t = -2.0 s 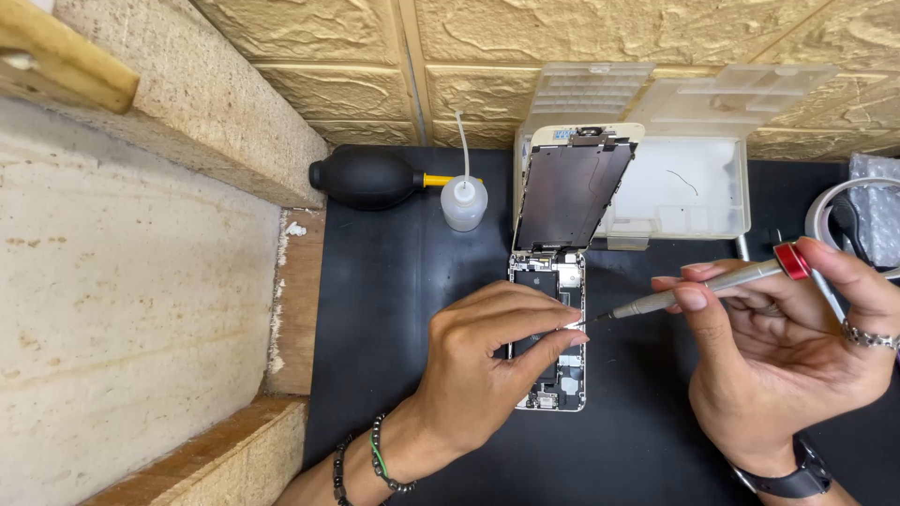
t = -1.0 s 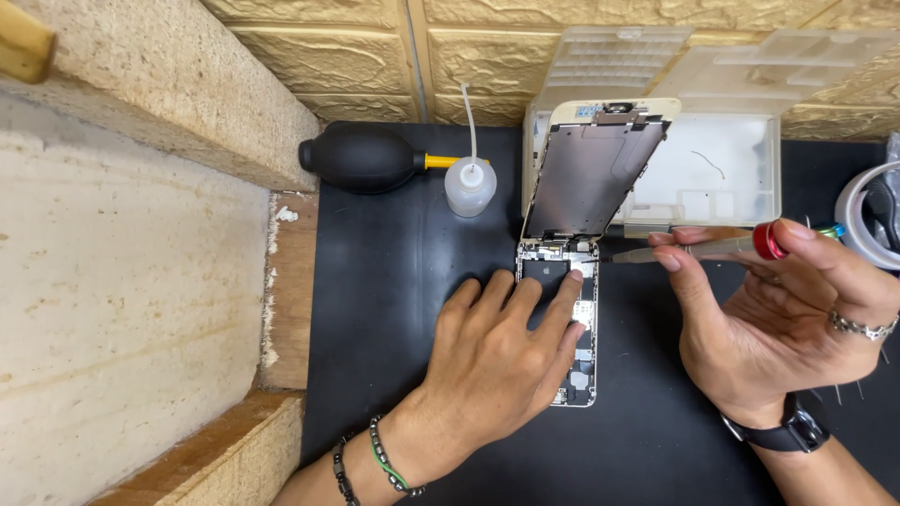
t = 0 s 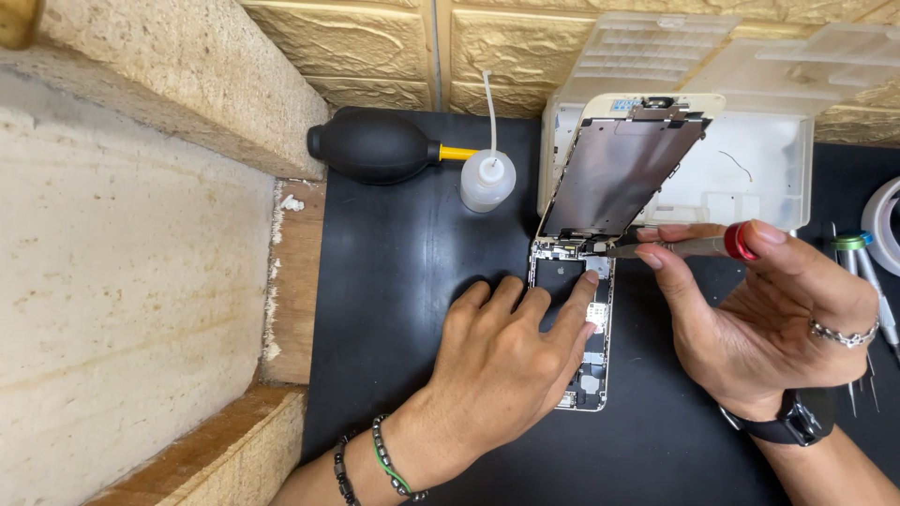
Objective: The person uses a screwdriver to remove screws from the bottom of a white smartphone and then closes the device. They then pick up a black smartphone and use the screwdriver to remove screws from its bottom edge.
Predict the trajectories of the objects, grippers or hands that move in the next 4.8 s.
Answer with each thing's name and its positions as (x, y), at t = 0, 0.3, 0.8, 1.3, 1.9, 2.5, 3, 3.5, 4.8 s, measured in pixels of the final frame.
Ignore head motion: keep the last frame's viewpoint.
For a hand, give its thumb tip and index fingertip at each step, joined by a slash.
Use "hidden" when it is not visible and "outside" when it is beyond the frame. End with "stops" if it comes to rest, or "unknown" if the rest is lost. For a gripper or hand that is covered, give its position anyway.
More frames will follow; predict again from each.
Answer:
silver screwdriver with red cap: (682, 247) (676, 247) (675, 247) (646, 256) (650, 262) (644, 266) (654, 259) (656, 257) outside
left hand: (588, 324)/(589, 275) (589, 324)/(591, 272) (588, 322)/(591, 273) (588, 322)/(589, 275) (586, 322)/(590, 275) (593, 324)/(596, 278) (588, 321)/(592, 276) (586, 321)/(593, 276) (590, 299)/(573, 274)
right hand: (647, 249)/(766, 238) (641, 251)/(752, 242) (636, 249)/(737, 226) (613, 261)/(683, 244) (614, 268)/(678, 244) (630, 270)/(678, 262) (615, 271)/(690, 239) (621, 268)/(697, 241) outside

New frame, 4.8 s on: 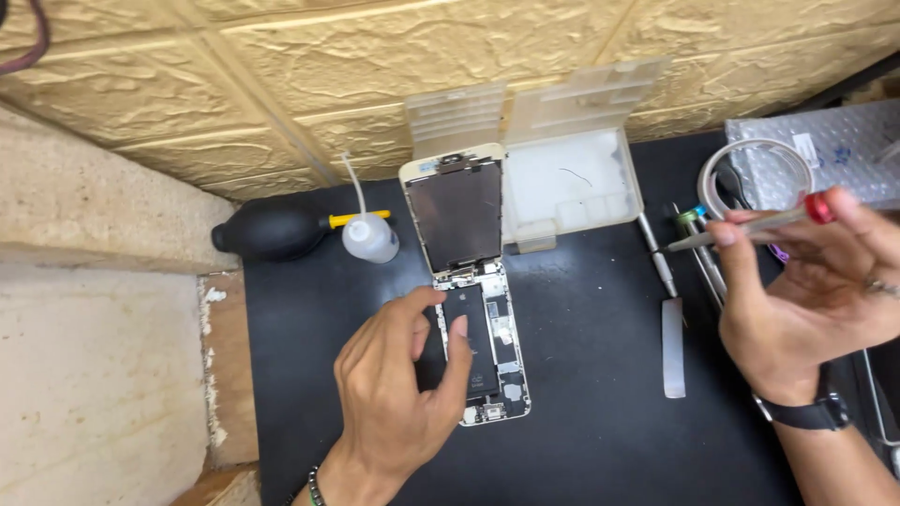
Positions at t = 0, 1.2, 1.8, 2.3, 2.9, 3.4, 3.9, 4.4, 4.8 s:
silver screwdriver with red cap: (748, 226) (673, 277) (688, 266) (659, 294) (632, 313) (631, 312) (634, 313) (636, 318) (638, 321)
left hand: (458, 317)/(439, 299) (416, 339)/(432, 302) (420, 335)/(435, 303) (524, 368)/(517, 338) (536, 379)/(522, 377) (531, 379)/(518, 379) stops
right hand: (724, 218)/(800, 212) (661, 280)/(736, 275) (667, 273)/(755, 248) (655, 299)/(736, 226) (625, 325)/(697, 250) (623, 325)/(695, 254) (624, 328)/(702, 256) (626, 329)/(708, 262) (625, 334)/(713, 267)

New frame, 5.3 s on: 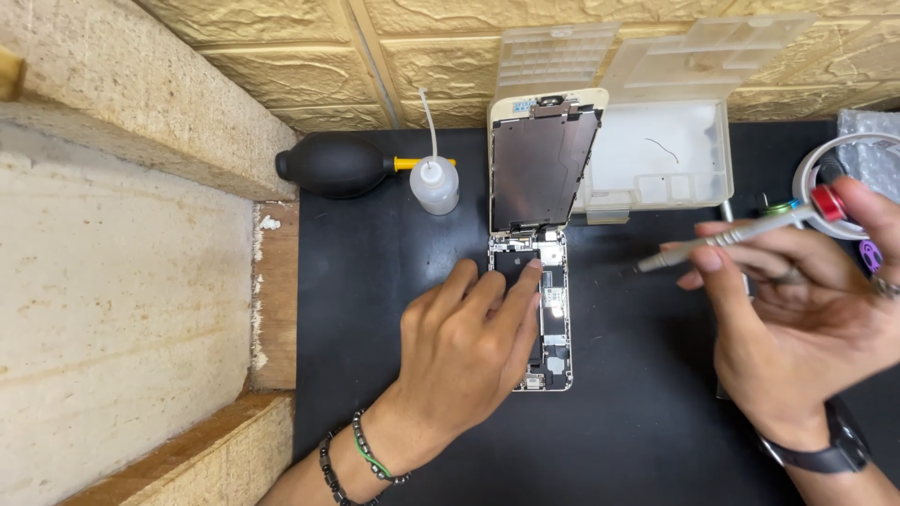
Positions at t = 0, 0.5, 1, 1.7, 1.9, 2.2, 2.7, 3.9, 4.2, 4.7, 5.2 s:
silver screwdriver with red cap: (731, 236) (663, 235) (645, 238) (640, 239) (633, 258) (611, 269) (599, 270) (611, 263) (613, 263) (623, 264) (805, 229)
left hand: (529, 290)/(534, 268) (531, 294)/(545, 255) (519, 296)/(542, 252) (519, 293)/(544, 252) (520, 295)/(545, 251) (516, 294)/(543, 251) (517, 298)/(543, 253) (512, 301)/(544, 252) (514, 303)/(544, 253) (507, 295)/(536, 253) (490, 284)/(521, 270)
right hand: (709, 239)/(849, 182) (640, 242)/(733, 196) (620, 251)/(706, 204) (614, 257)/(692, 202) (616, 258)/(687, 260) (594, 283)/(643, 255) (582, 286)/(615, 259) (586, 273)/(652, 251) (601, 272)/(665, 257) (597, 274)/(679, 259) (774, 226)/(819, 228)

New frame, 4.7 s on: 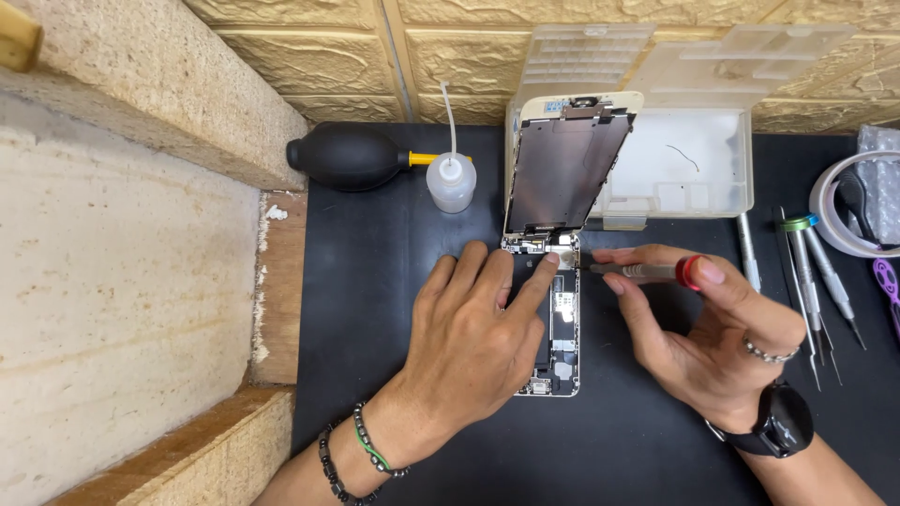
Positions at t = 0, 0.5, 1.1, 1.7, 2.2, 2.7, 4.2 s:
silver screwdriver with red cap: (644, 271) (825, 243) (818, 239) (736, 281) (697, 297) (697, 297) (744, 327)
left hand: (520, 296)/(552, 255) (505, 285)/(539, 272) (507, 281)/(543, 268) (609, 347)/(614, 324) (607, 356)/(597, 350) (604, 351)/(594, 354) (592, 337)/(581, 348)
right hand: (614, 279)/(707, 268) (793, 238)/(840, 242) (774, 231)/outside (737, 277)/(829, 224) (695, 301)/(768, 246) (692, 299)/(771, 244) (727, 320)/(872, 293)

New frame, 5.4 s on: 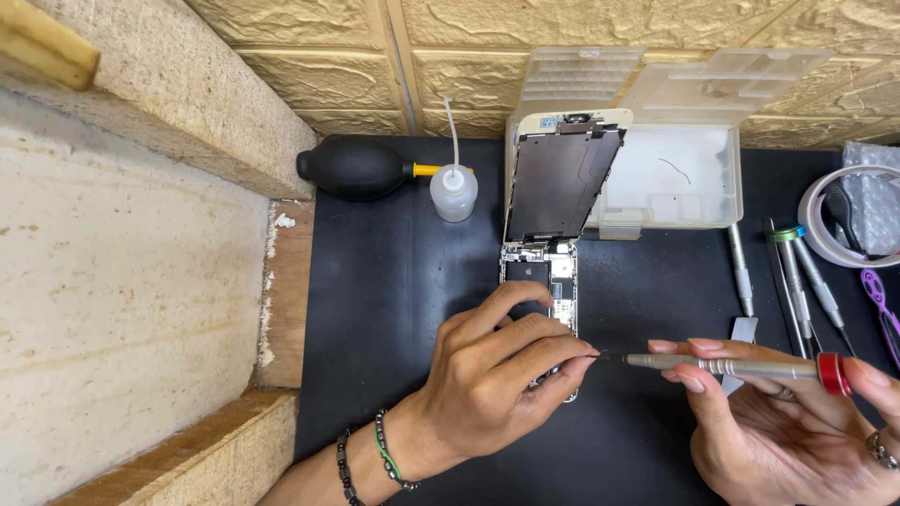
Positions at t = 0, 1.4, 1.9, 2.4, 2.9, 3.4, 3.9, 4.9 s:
silver screwdriver with red cap: (727, 365) (660, 238) (648, 237) (644, 241) (638, 258) (631, 272) (626, 281) (607, 281)
left hand: (588, 339)/(582, 349) (553, 329)/(556, 293) stops
right hand: (675, 344)/(679, 399) (634, 244)/(737, 209) (625, 243)/(718, 207) (622, 248)/(718, 220) (616, 264)/(701, 242) (603, 274)/(682, 269) (597, 285)/(688, 287) (575, 291)/(640, 267)

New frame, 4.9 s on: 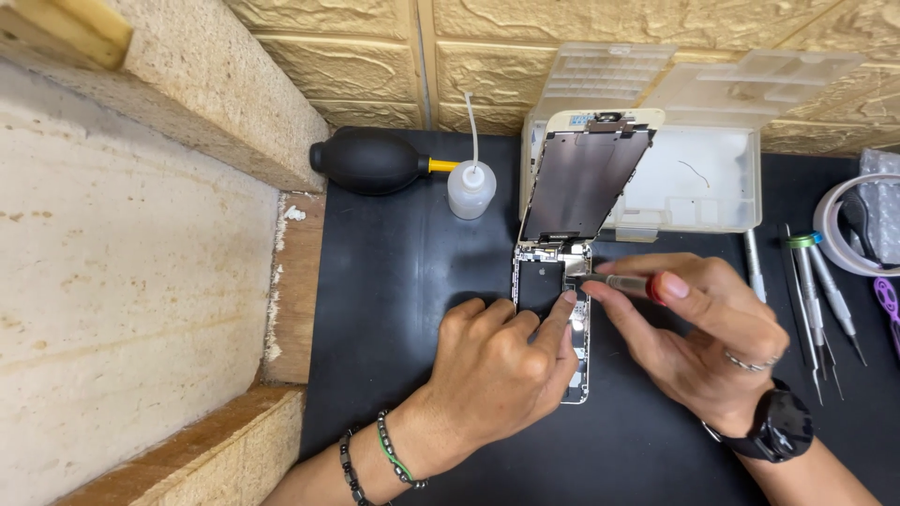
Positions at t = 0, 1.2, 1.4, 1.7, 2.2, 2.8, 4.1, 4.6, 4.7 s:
silver screwdriver with red cap: (627, 284) (632, 297) (631, 276) (621, 285) (619, 310) (702, 276) (794, 250) (859, 289) (858, 326)
left hand: (561, 326)/(569, 293) (570, 332)/(587, 310) (571, 329)/(588, 310) (570, 330)/(581, 316) (562, 324)/(550, 342) (581, 326)/(604, 310) (557, 225)/(590, 132) (547, 218)/(593, 109) (556, 201)/(596, 102)
right hand: (592, 293)/(666, 271) (622, 309)/(665, 315) (604, 300)/(663, 290) (619, 304)/(645, 303) (607, 305)/(647, 324) (641, 292)/(746, 272) (740, 227)/outside (810, 268)/(860, 302) (803, 290)/outside

